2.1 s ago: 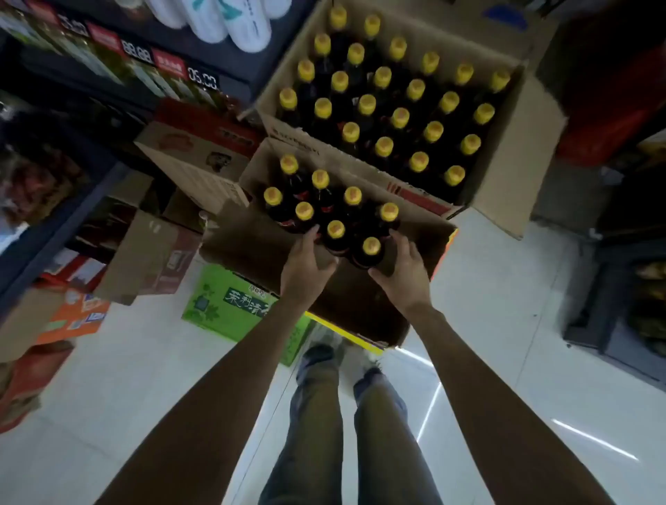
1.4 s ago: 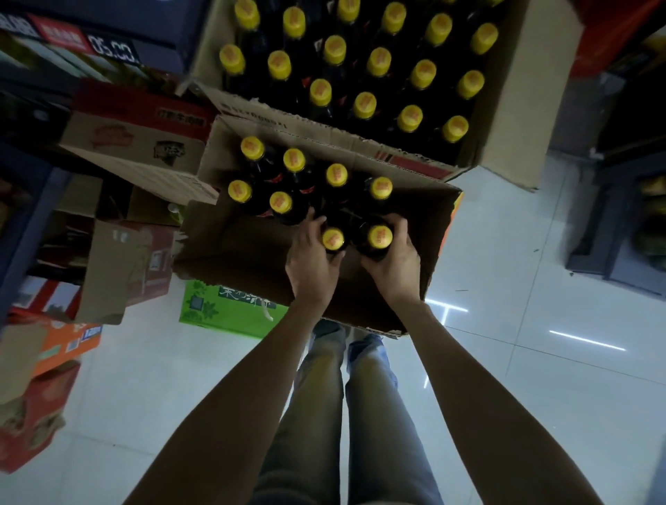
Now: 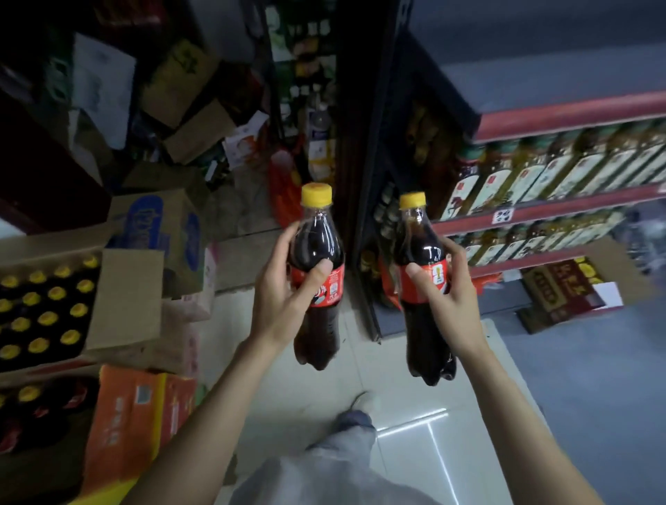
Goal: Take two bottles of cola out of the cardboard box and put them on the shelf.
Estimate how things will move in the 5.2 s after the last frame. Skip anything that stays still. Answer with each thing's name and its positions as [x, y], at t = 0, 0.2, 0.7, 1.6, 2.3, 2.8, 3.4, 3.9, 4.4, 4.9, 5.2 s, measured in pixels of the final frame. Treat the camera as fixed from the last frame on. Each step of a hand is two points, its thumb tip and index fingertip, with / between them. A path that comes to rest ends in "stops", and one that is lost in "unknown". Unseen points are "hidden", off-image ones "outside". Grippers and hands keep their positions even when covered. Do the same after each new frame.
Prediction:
cola bottle with yellow cap: [317, 279] [416, 202] outside outside outside outside stops
cola bottle with yellow cap: [424, 286] [513, 222] outside outside outside outside stops
left hand: [328, 260]/[312, 219] [435, 171]/[423, 134] outside outside outside outside [622, 332]/[590, 325] outside [42, 495]/[30, 492] [39, 417]/[0, 416] [48, 396]/[13, 393]
right hand: [409, 267]/[428, 236] [520, 184]/[519, 168] outside outside outside outside [600, 274]/[576, 266] [343, 381]/[318, 376] [85, 386]/[69, 379] [76, 396]/[66, 367] [74, 403]/[70, 368]

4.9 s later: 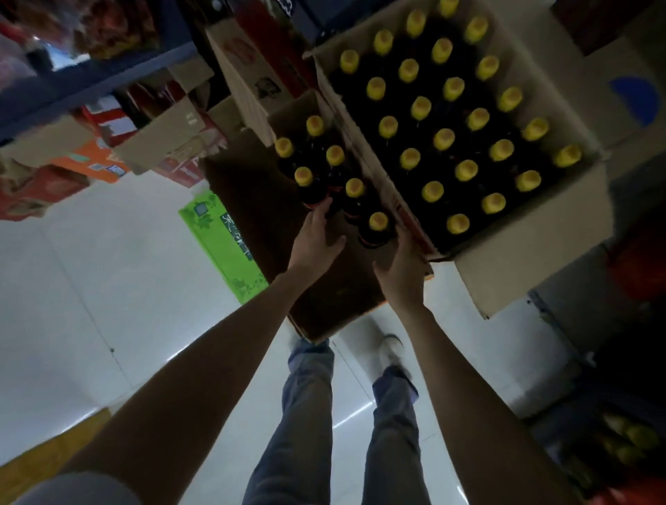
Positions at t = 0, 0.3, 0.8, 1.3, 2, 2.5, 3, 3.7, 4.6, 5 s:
cola bottle with yellow cap: [354, 203] [354, 203] [349, 219] [450, 398] outside outside hidden hidden hidden hidden
cola bottle with yellow cap: [376, 231] [376, 231] [389, 250] outside outside outside hidden hidden hidden hidden
left hand: [342, 241]/[328, 199] [354, 215]/[345, 177] [360, 234]/[344, 195] [477, 462]/[511, 391] outside unknown
right hand: [374, 263]/[397, 226] [357, 246]/[388, 214] [365, 250]/[412, 235] outside outside unknown

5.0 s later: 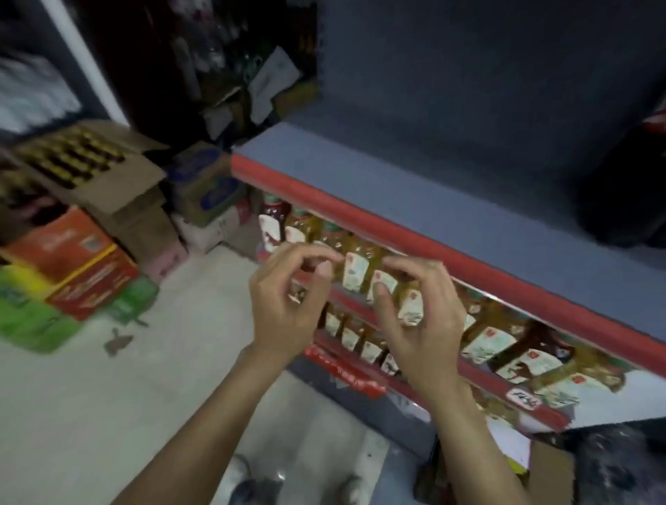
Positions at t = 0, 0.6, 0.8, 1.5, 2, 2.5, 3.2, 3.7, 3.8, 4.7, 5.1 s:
cola bottle with yellow cap: [19, 219] [19, 219] [19, 219] [19, 219] [19, 219] outside outside outside [9, 254] [283, 362] [540, 260]
cola bottle with yellow cap: [37, 208] [37, 208] [37, 208] [37, 208] [37, 208] [19, 206] outside outside outside [344, 451] outside
left hand: [322, 254]/[341, 254] [12, 357]/[13, 342] outside outside [9, 215]/outside outside outside outside/[5, 216] outside/[18, 235] [287, 367]/[311, 332] [601, 274]/[579, 212]
right hand: [382, 275]/[385, 259] [101, 333]/[102, 319] [50, 296]/[53, 283] outside [14, 208]/[25, 187] outside/[18, 193] outside outside/[20, 262] outside/[30, 284] [351, 419]/[392, 411] outside

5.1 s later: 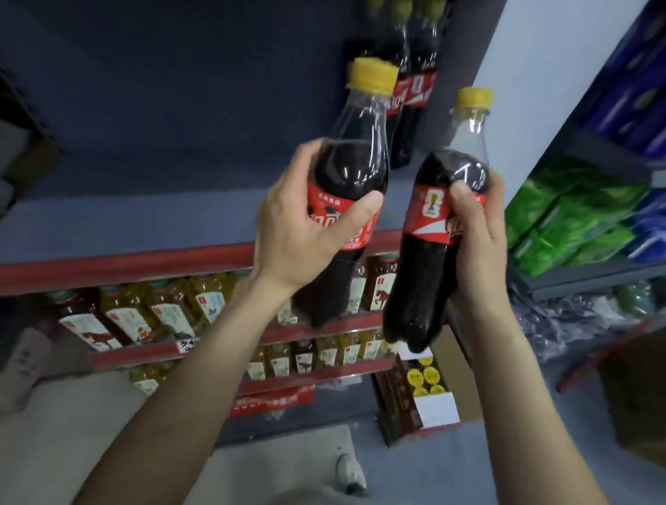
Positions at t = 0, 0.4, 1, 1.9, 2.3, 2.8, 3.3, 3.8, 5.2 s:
cola bottle with yellow cap: [341, 203] [363, 93] [345, 82] hidden hidden hidden hidden hidden hidden
cola bottle with yellow cap: [439, 221] [454, 97] [430, 95] hidden hidden hidden hidden hidden hidden
left hand: [372, 193]/[342, 157] [400, 78]/[343, 48] [366, 61]/[332, 48] [129, 439]/[133, 425] outside outside outside outside outside
right hand: [450, 188]/[456, 166] [447, 81]/[483, 48] [413, 89]/[450, 55] [184, 376]/[174, 365] outside outside outside outside outside

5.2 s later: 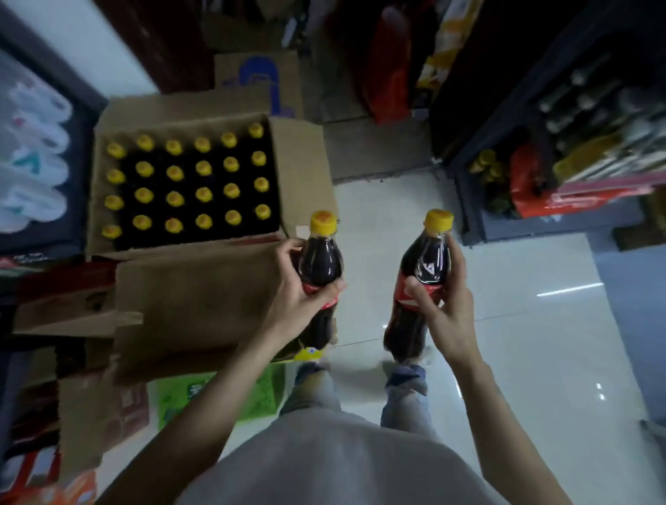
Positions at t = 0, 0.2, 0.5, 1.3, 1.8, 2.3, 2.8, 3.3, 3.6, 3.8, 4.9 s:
cola bottle with yellow cap: [321, 279] [435, 277] outside outside outside outside outside outside outside stops
cola bottle with yellow cap: [418, 288] [538, 314] outside outside outside outside outside outside outside stops
left hand: [346, 286]/[309, 248] [477, 290]/[442, 245] outside outside outside outside outside outside outside outside [575, 309]/[554, 304]
right hand: [407, 280]/[440, 231] [539, 299]/[574, 255] outside outside outside unknown

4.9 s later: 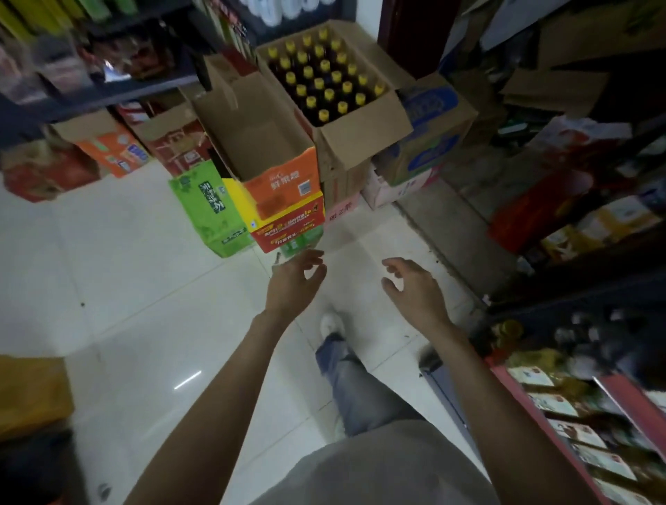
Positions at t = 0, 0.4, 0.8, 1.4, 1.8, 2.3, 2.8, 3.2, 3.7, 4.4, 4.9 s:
cola bottle with yellow cap: [324, 119] [324, 119] [324, 119] [324, 119] [317, 15] [372, 90] [496, 339] outside hidden hidden hidden
cola bottle with yellow cap: [342, 111] [342, 111] [342, 111] [342, 111] [352, 21] [407, 134] [523, 485] outside hidden hidden hidden
left hand: [322, 263]/[321, 254] [287, 131]/[287, 130] [310, 112]/[311, 101] [324, 119]/[322, 112] [328, 25]/[334, 2] [401, 72]/[403, 93] [582, 349]/[559, 343] unknown
right hand: [385, 278]/[384, 261] [354, 130]/[354, 121] [346, 102]/[347, 94] [337, 108]/[344, 100] [353, 16]/[366, 8] [433, 113]/[437, 117] [630, 494]/[628, 488] outside unknown

